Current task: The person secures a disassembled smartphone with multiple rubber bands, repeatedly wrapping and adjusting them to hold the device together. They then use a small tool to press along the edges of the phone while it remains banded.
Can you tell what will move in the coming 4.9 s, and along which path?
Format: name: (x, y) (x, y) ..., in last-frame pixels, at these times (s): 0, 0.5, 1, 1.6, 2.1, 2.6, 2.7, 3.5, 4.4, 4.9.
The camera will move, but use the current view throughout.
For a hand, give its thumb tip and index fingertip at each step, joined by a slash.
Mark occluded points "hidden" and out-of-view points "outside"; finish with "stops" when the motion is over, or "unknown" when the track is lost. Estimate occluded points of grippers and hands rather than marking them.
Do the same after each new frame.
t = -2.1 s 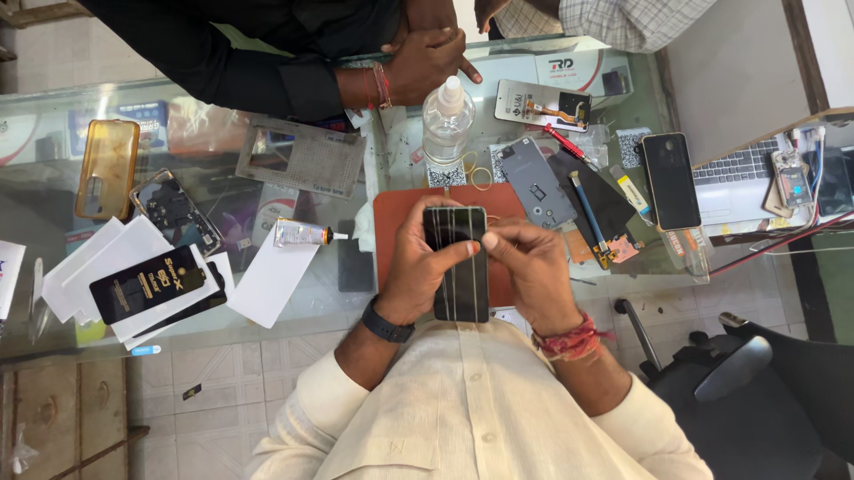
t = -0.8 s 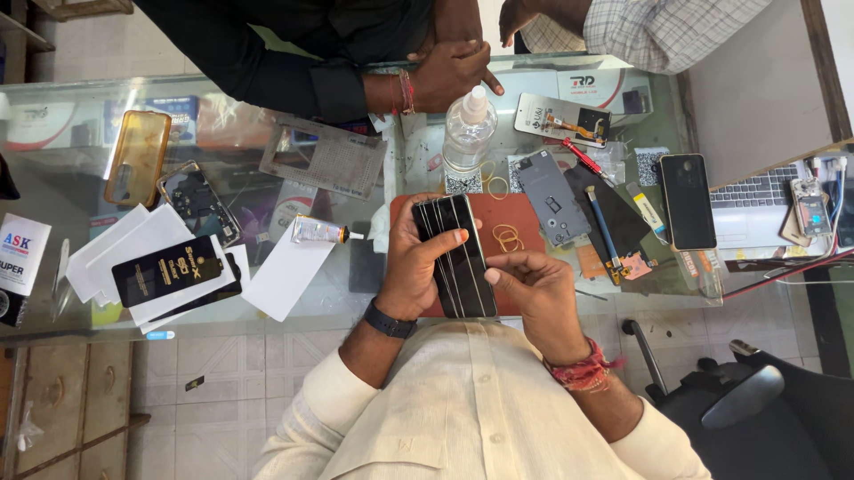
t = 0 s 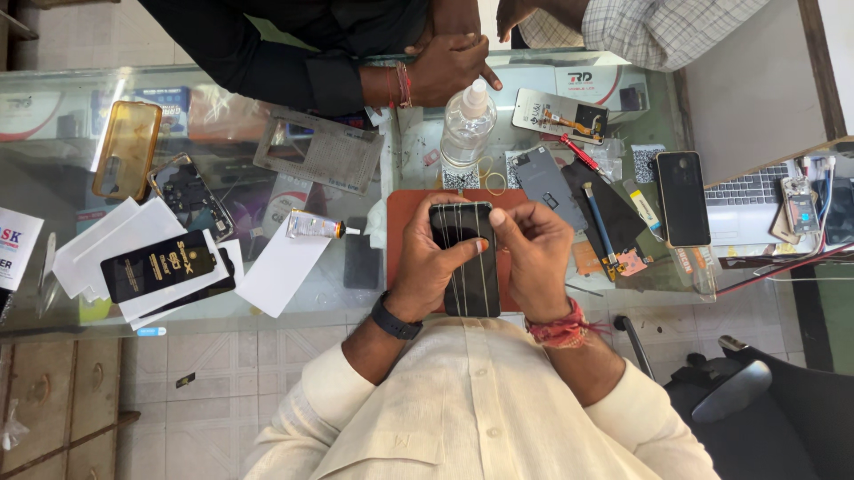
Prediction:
black smartphone wrapped in rubber bands: (466, 259) (464, 260) (426, 264) (418, 235) (445, 230) (436, 226) (437, 226) (446, 230) (442, 246) (451, 264)
left hand: (483, 244)/(467, 207) (481, 243)/(461, 208) (431, 240)/(408, 210) (439, 271)/(425, 224) (463, 267)/(450, 217) (454, 256)/(441, 214) (456, 256)/(445, 216) (460, 263)/(452, 214) (462, 259)/(454, 232) (469, 276)/(462, 240)
right hand: (496, 215)/(499, 221) (491, 217)/(495, 216) (467, 289)/(460, 272) (458, 300)/(455, 289) (480, 272)/(477, 291) (468, 278)/(467, 254) (468, 276)/(468, 255) (476, 258)/(480, 241) (478, 261)/(482, 251) (517, 244)/(501, 261)

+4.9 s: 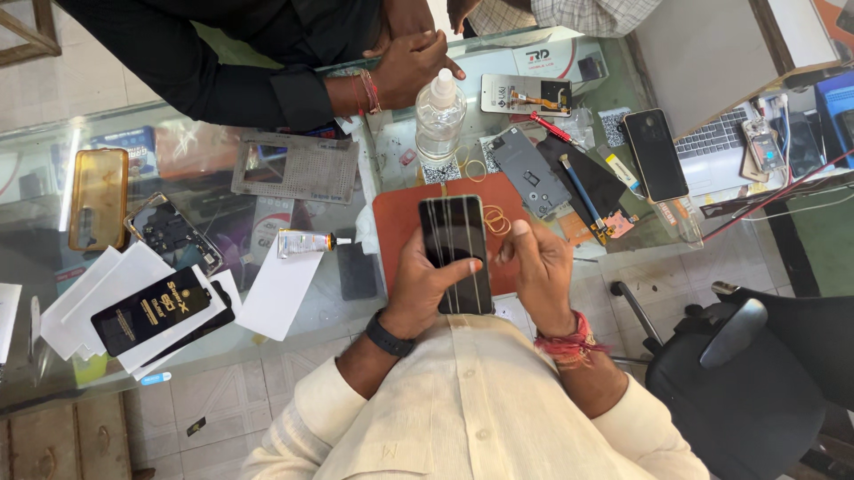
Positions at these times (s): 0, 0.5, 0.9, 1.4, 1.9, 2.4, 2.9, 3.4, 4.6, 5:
left hand: (476, 263)/(464, 230) (474, 266)/(464, 232) (484, 270)/(476, 238) (482, 259)/(472, 225) (485, 266)/(476, 235) (482, 265)/(473, 235) (467, 259)/(457, 237) (457, 264)/(449, 248) (469, 264)/(462, 244) (470, 269)/(463, 251)
right hand: (517, 225)/(503, 245) (487, 260)/(486, 261) (509, 210)/(496, 224) (491, 241)/(491, 239) (532, 187)/(519, 191) (504, 225)/(501, 219) (527, 216)/(513, 224) (479, 253)/(478, 229) (500, 241)/(504, 229) (499, 232)/(507, 231)

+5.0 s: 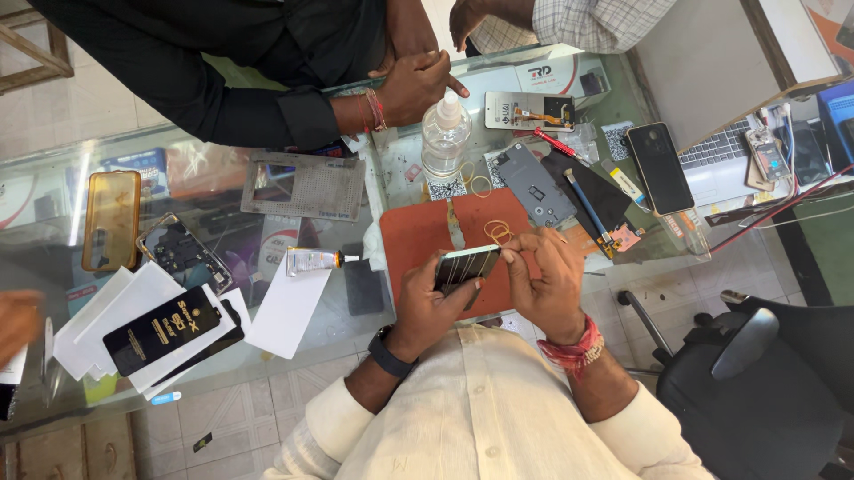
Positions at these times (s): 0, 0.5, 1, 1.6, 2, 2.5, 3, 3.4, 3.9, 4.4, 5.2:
black smartphone wrapped in rubber bands: (464, 268) (453, 282) (444, 268) (426, 256) (427, 257) (424, 256) (427, 257) (424, 253) (418, 250) (404, 244) (457, 270)
left hand: (477, 282)/(470, 264) (465, 272)/(459, 242) (451, 256)/(444, 230) (439, 239)/(428, 216) (436, 240)/(420, 220) (433, 240)/(421, 223) (438, 246)/(423, 221) (425, 237)/(414, 223) (421, 233)/(409, 222) (396, 223)/(391, 217) (464, 282)/(457, 248)
right hand: (507, 246)/(514, 245) (516, 237)/(512, 253) (448, 296)/(454, 250) (463, 308)/(467, 285) (461, 311)/(474, 294) (464, 311)/(472, 284) (467, 314)/(476, 292) (479, 303)/(490, 303) (484, 287)/(486, 286) (460, 298)/(473, 279) (480, 277)/(477, 254)

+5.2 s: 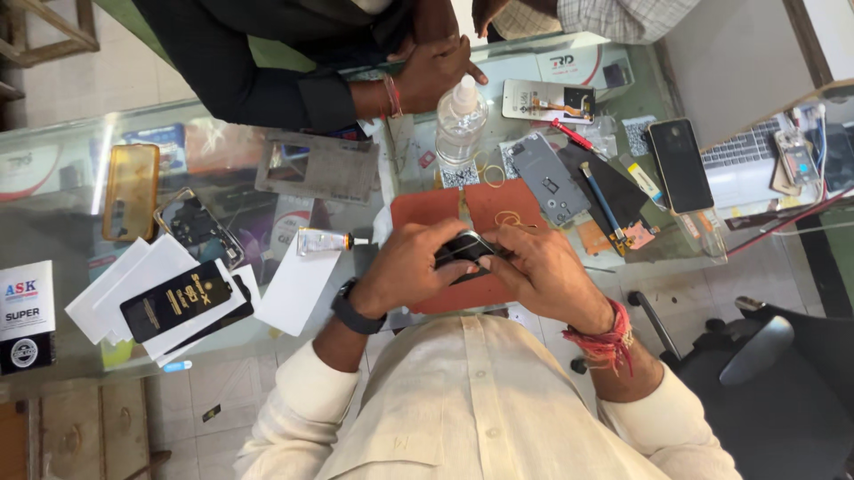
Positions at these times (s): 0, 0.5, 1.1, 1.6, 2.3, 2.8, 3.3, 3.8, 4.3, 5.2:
black smartphone wrapped in rubber bands: (466, 256) (461, 251) (457, 249) (466, 255) (452, 262) (444, 261) (433, 251) (429, 242) (427, 236) (435, 237)
left hand: (472, 269)/(468, 234) (468, 259)/(460, 239) (462, 256)/(451, 238) (468, 263)/(458, 248) (460, 238)/(450, 215) (452, 235)/(440, 210) (437, 225)/(428, 207) (422, 213)/(414, 203) (425, 221)/(418, 202) (458, 244)/(448, 221)
right hand: (489, 264)/(487, 242) (497, 251)/(509, 231) (485, 252)/(488, 232) (482, 254)/(486, 237) (463, 252)/(475, 196) (456, 275)/(461, 239) (465, 283)/(461, 260) (490, 278)/(498, 282) (478, 281)/(481, 258) (513, 246)/(498, 259)

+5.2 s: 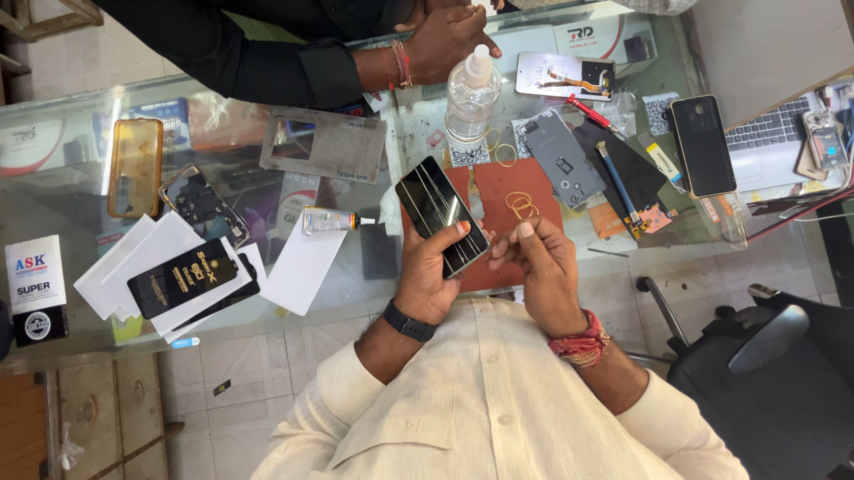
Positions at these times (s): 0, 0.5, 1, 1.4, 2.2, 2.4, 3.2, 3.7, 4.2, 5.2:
black smartphone wrapped in rubber bands: (442, 217) (426, 222) (429, 307) (441, 273) (444, 236) (453, 236) (447, 221) (471, 269) (433, 238) (427, 224)
small black SIM tray: (563, 165) (563, 165) (563, 165) (563, 165) (563, 165) (563, 165) (563, 165) (563, 165) (535, 192) (472, 251)
left hand: (466, 225)/(456, 201) (467, 244)/(450, 220) (365, 249)/(440, 248) (441, 268)/(455, 240) (432, 216)/(446, 205) (445, 213)/(462, 199) (439, 217)/(443, 198) (426, 246)/(468, 234) (444, 260)/(433, 211) (457, 250)/(423, 202)
right hand: (522, 228)/(506, 241) (472, 261)/(471, 239) (487, 272)/(482, 266) (507, 220)/(496, 205) (491, 213)/(493, 210) (487, 223)/(493, 218) (467, 272)/(486, 234) (504, 254)/(498, 248) (581, 173)/(584, 169) (483, 255)/(484, 247)

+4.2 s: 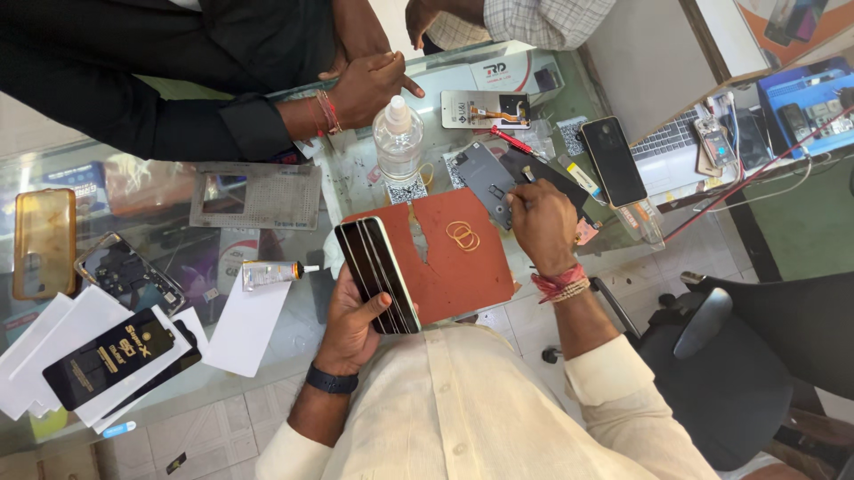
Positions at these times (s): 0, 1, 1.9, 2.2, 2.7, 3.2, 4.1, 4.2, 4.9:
black smartphone wrapped in rubber bands: (378, 276) (370, 263) (381, 266) (361, 260) (422, 293) (439, 305) (392, 292) (366, 280) (440, 322)
small black SIM tray: (470, 220) (417, 285) hidden hidden hidden hidden hidden hidden hidden
thin yellow rubber band: hidden hidden hidden hidden hidden hidden (424, 275) (433, 260) (438, 282)
left hand: (390, 297)/(375, 249) (402, 284)/(364, 241) (410, 290)/(379, 241) (394, 284)/(365, 244) (398, 303)/(384, 262) (434, 312)/(424, 304) (390, 274)/(390, 250) (356, 255)/(355, 236) (441, 330)/(452, 308)
right hand: (510, 196)/(512, 192) (427, 287)/(427, 280) (426, 298)/(431, 288) (409, 316)/(414, 287) (450, 302)/(453, 289) (463, 311)/(464, 294) (461, 304)/(467, 304) (550, 284)/(541, 304) (465, 296)/(423, 249)

